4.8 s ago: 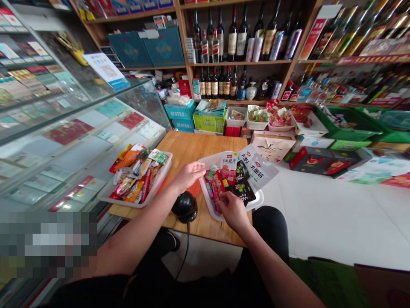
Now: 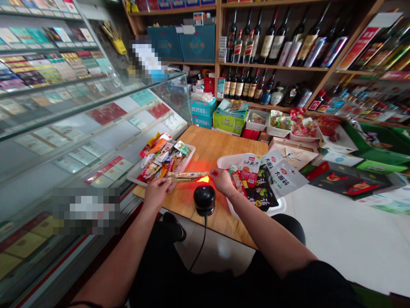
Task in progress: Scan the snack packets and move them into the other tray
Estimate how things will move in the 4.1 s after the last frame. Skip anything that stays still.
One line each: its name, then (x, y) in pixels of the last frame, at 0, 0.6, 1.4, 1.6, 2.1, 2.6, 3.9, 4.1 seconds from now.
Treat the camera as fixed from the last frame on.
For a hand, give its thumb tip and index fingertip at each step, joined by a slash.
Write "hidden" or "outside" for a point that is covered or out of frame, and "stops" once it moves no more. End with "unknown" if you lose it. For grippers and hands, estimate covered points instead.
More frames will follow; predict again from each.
long pale yellow snack stick packet: (189, 176) (189, 178) (203, 171) (219, 172) (251, 182) (246, 196) stops
left hand: (172, 180)/(172, 181) (173, 181)/(171, 182) (186, 170)/(185, 170) (203, 167)/(202, 168) (243, 169)/(241, 166) (219, 181)/(216, 175) (150, 235)/(139, 226) (149, 236)/(137, 226)
right hand: (211, 175)/(210, 177) (213, 178)/(211, 178) (226, 174)/(225, 177) (242, 180)/(242, 183) (270, 202)/(269, 201) (289, 218)/(286, 215) (279, 270)/(279, 270) (275, 268)/(273, 269)

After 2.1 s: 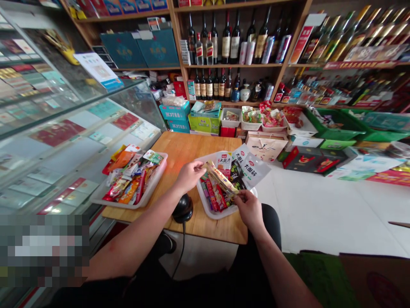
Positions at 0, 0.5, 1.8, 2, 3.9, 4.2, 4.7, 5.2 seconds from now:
long pale yellow snack stick packet: (222, 180) (220, 193) stops
small black and white snack packet: hidden hidden hidden hidden (119, 183) (139, 184) (163, 187) (172, 187)
left hand: (206, 170)/(206, 167) (181, 186)/(181, 180) (118, 258)/(107, 251) (117, 259)/(105, 252) (108, 189)/(112, 189) (129, 190)/(135, 188) (153, 192)/(159, 191) (162, 191)/(168, 191)
right hand: (236, 196)/(237, 195) (255, 207)/(255, 205) (259, 257)/(261, 257) (256, 256)/(255, 257) (211, 199)/(217, 197) (159, 182)/(162, 175) (170, 180)/(172, 181) (181, 180)/(182, 181)

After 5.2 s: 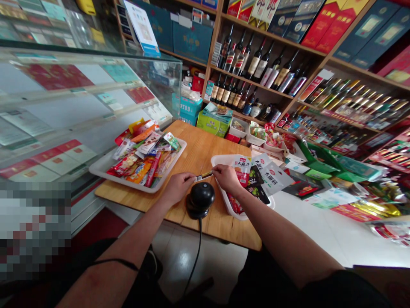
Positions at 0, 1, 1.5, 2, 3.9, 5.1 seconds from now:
red sausage stick: (153, 169) (153, 169) (153, 169) (153, 169) (153, 169) (177, 157)
left hand: (196, 178)/(198, 180) (198, 174)/(200, 174) (199, 176)/(199, 170) (198, 175)/(198, 170) (195, 166)/(196, 164) (173, 163)/(170, 162)
right hand: (213, 172)/(212, 173) (215, 174)/(214, 173) (216, 177)/(214, 178) (214, 180)/(213, 181) (237, 170)/(237, 170) (207, 162)/(207, 162)

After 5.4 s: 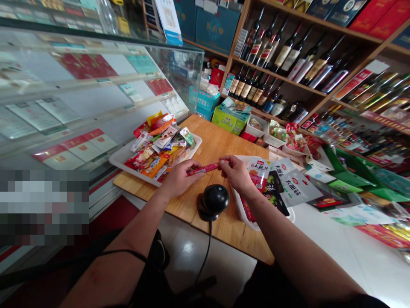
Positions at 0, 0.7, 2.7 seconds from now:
red sausage stick: (204, 169) (217, 174) (253, 192)
left hand: (204, 173)/(203, 168) (204, 176)/(204, 173) (233, 183)/(227, 175)
right hand: (220, 161)/(219, 161) (233, 168)/(233, 171) unknown

